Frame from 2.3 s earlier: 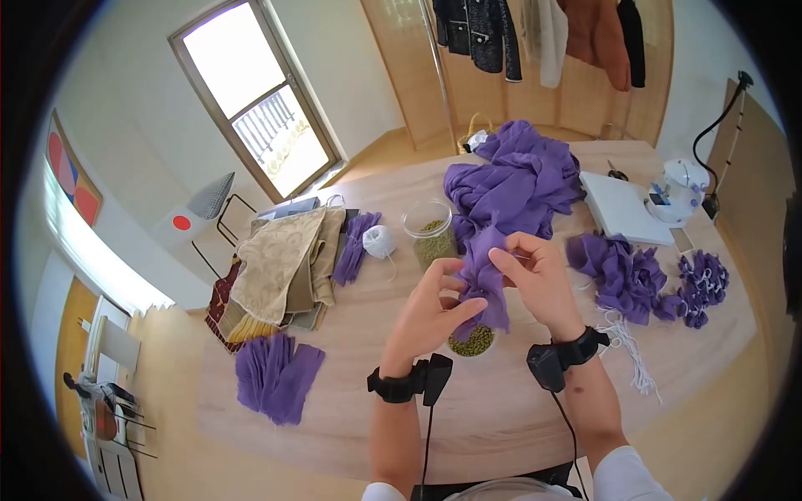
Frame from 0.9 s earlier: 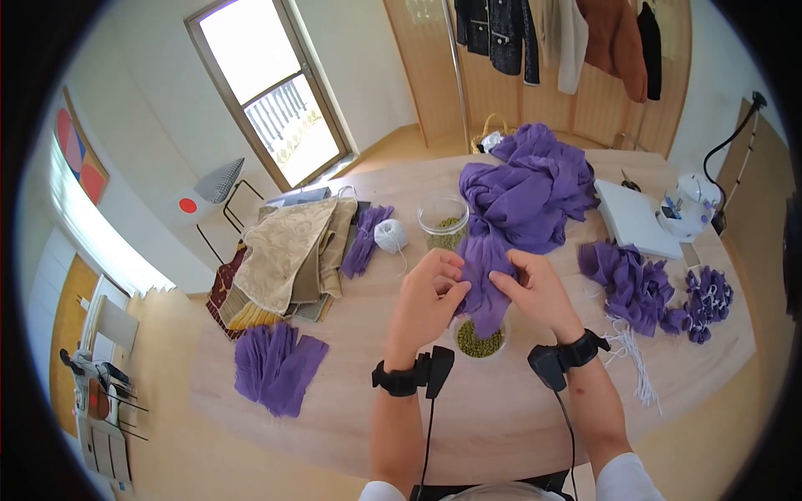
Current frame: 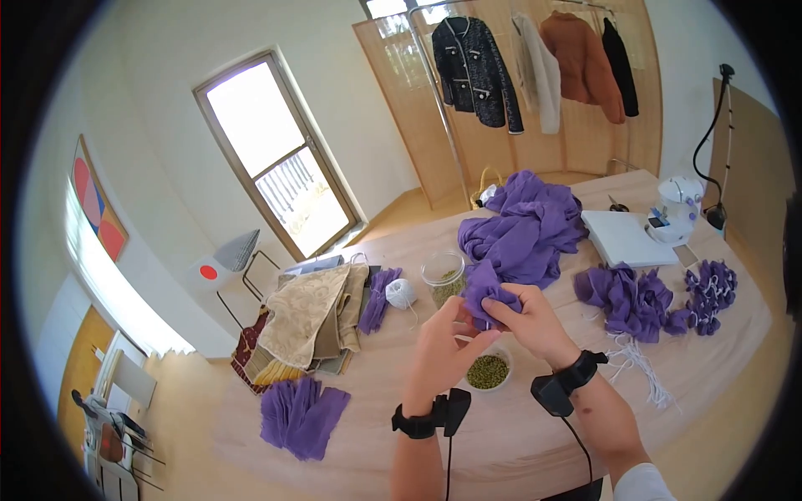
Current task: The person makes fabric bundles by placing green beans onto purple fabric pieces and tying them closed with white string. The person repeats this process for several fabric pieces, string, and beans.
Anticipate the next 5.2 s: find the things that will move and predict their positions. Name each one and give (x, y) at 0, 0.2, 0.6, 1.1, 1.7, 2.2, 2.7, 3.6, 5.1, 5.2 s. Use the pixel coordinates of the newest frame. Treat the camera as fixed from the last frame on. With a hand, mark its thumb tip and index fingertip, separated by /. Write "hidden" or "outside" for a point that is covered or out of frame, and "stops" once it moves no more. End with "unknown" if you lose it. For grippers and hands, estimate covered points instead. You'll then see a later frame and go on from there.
purple fabric piece: (489, 298) (491, 294) (489, 297) (501, 297) (507, 308) (497, 321) (492, 315) (503, 309) (499, 300) (499, 300)
short white string: hidden hidden (484, 336) (495, 343) (501, 362) (505, 371) (499, 370) (506, 366) (490, 339) (491, 339)
left hand: (493, 331)/(476, 315) (496, 326)/(479, 312) (482, 326)/(472, 310) (488, 328)/(485, 318) (493, 346)/(491, 336) (481, 357)/(485, 346) (472, 350)/(476, 344) (482, 345)/(487, 339) (471, 333)/(469, 328) (472, 334)/(470, 329)
right hand: (485, 300)/(481, 302) (498, 294)/(484, 284) (480, 316)/(477, 289) (493, 306)/(497, 297) (491, 326)/(496, 307) (479, 334)/(481, 315) (478, 331)/(489, 317) (483, 323)/(499, 312) (485, 318)/(499, 312) (486, 316)/(499, 311)

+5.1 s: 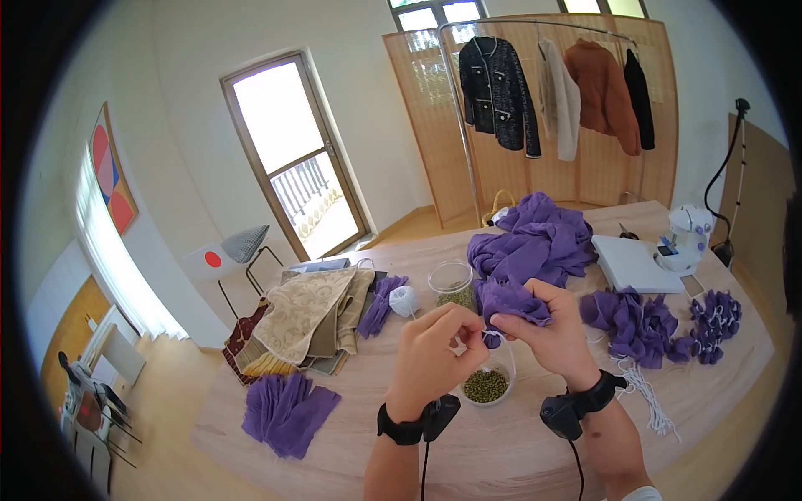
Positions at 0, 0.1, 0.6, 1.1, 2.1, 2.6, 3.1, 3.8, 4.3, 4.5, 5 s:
purple fabric piece: (509, 303) (507, 303) (508, 303) (512, 299) (527, 286) (540, 284) (537, 287) (528, 302) (514, 327) (496, 337) (488, 389)
short white string: (496, 343) (494, 344) (490, 347) (493, 343) (488, 315) (481, 305) (470, 307) (467, 339) (452, 346) (449, 349) (434, 350)
left hand: (476, 336)/(475, 329) (477, 337)/(476, 330) (479, 338)/(475, 330) (482, 339)/(480, 330) (480, 325)/(478, 315) (464, 309)/(467, 295) (453, 300)/(463, 294) (459, 322)/(459, 323) (463, 332)/(460, 331) stops
right hand: (493, 320)/(508, 315) (493, 319)/(508, 315) (492, 320)/(508, 314) (498, 315)/(511, 310) (512, 295)/(525, 292) (526, 291)/(533, 263) (523, 287)/(531, 278) (524, 313)/(536, 296) (519, 337)/(525, 320) (501, 353)/(505, 334) (493, 358)/(490, 322)

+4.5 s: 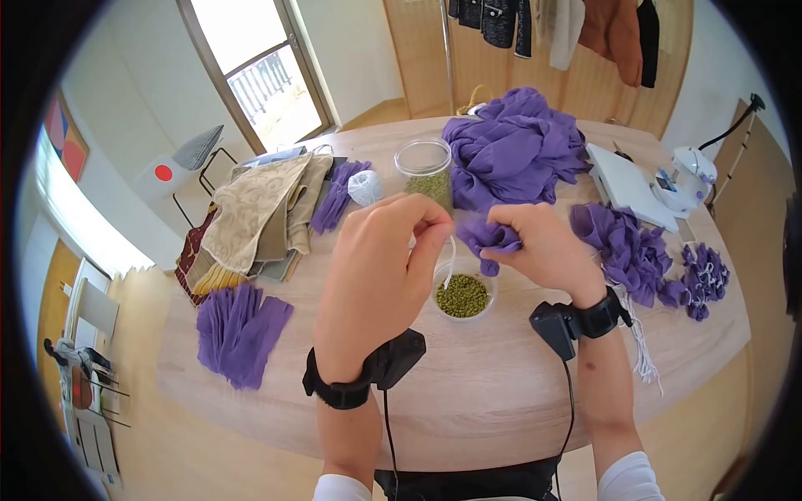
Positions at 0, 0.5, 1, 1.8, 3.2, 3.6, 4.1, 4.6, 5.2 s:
purple fabric piece: (487, 237) (479, 313) (479, 313) (479, 313) (467, 260) (469, 248) (473, 228) (436, 247) (463, 245)
short white string: (452, 257) (416, 259) (539, 293) (621, 328) (651, 332) stops
left hand: (443, 224)/(436, 223) (443, 223)/(437, 217) (495, 261)/(496, 251) (471, 261)/(459, 243) (438, 260)/(442, 215) (437, 243)/(438, 198) (444, 215)/(437, 199) (432, 193)/(430, 185) (454, 210)/(443, 189)
right hand: (488, 258)/(494, 233) (484, 265)/(479, 215) (549, 266)/(542, 276) (625, 331)/(632, 317) (470, 234)/(467, 232) (487, 215)/(484, 214) (502, 190)/(494, 181) (469, 251)/(464, 173) (484, 192)/(488, 216)

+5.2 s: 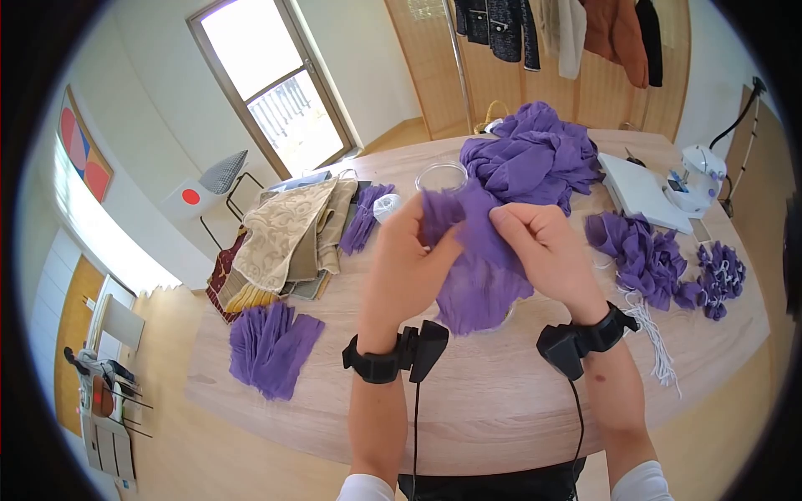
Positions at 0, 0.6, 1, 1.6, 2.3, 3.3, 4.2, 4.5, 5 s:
purple fabric piece: (476, 261) (432, 284) (363, 330) (273, 349) stops
purple fabric bundle tied with string: (608, 232) (608, 232) (608, 232) (608, 232) (608, 232) (530, 201) (524, 189) stops
left hand: (468, 230)/(458, 212) (415, 256)/(406, 246) (346, 319)/(344, 313) (265, 363)/(256, 355) (440, 234)/(435, 234) (538, 260)/(515, 203) (521, 250)/(499, 218) (510, 246)/(493, 223) (506, 241)/(496, 222)
right hand: (494, 213)/(500, 234) (539, 179)/(510, 180) (545, 184)/(524, 184) (535, 197)/(527, 194) (641, 199)/(640, 199) (535, 208)/(539, 204) (521, 219)/(533, 207) (515, 225)/(552, 221) (518, 219)/(535, 215)

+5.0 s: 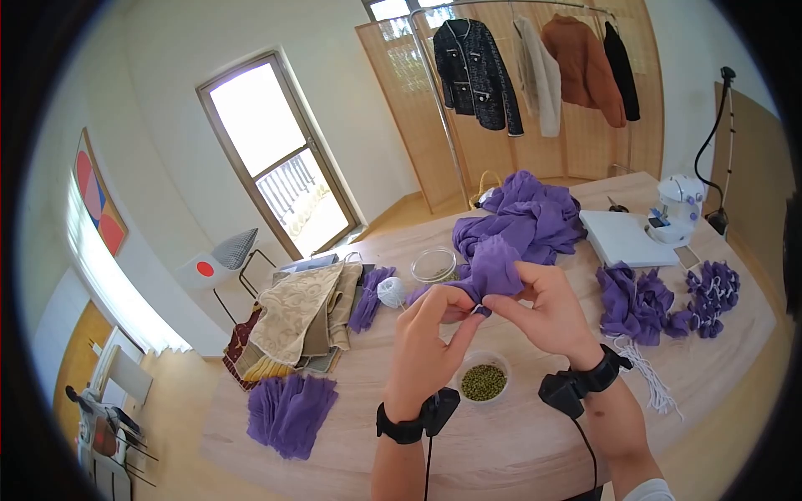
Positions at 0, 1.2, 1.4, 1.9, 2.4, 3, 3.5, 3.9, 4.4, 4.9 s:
purple fabric bundle tied with string: (487, 274) (475, 279) (469, 278) (446, 285) (446, 289) (445, 289) (437, 291) (429, 299) (434, 292) (436, 297)
left hand: (478, 318)/(467, 305) (466, 315)/(458, 293) (463, 311)/(465, 304) (460, 313)/(459, 303) (459, 315)/(461, 297) (457, 312)/(458, 295) (452, 315)/(454, 300) (449, 315)/(451, 302) (453, 327)/(454, 319) (454, 325)/(450, 319)
right hand: (485, 300)/(502, 294) (482, 308)/(494, 282) (479, 307)/(488, 271) (477, 324)/(473, 303) (483, 315)/(480, 311) (478, 321)/(474, 311) (475, 329)/(471, 316) (475, 333)/(469, 318) (475, 327)/(468, 311) (478, 326)/(471, 309)

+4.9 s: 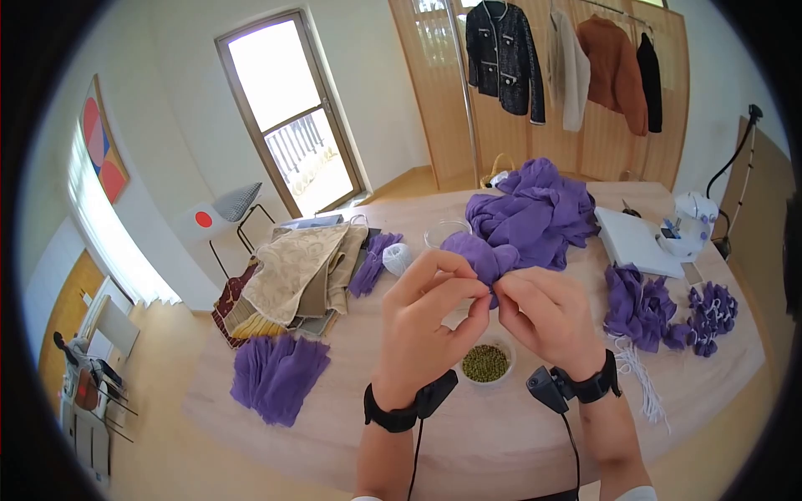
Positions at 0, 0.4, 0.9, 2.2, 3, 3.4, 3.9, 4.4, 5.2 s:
left hand: (481, 297)/(480, 290) (485, 291)/(486, 269) (475, 286)/(475, 277) (482, 289)/(480, 282) (483, 300)/(485, 291) (484, 306)/(484, 297) stops

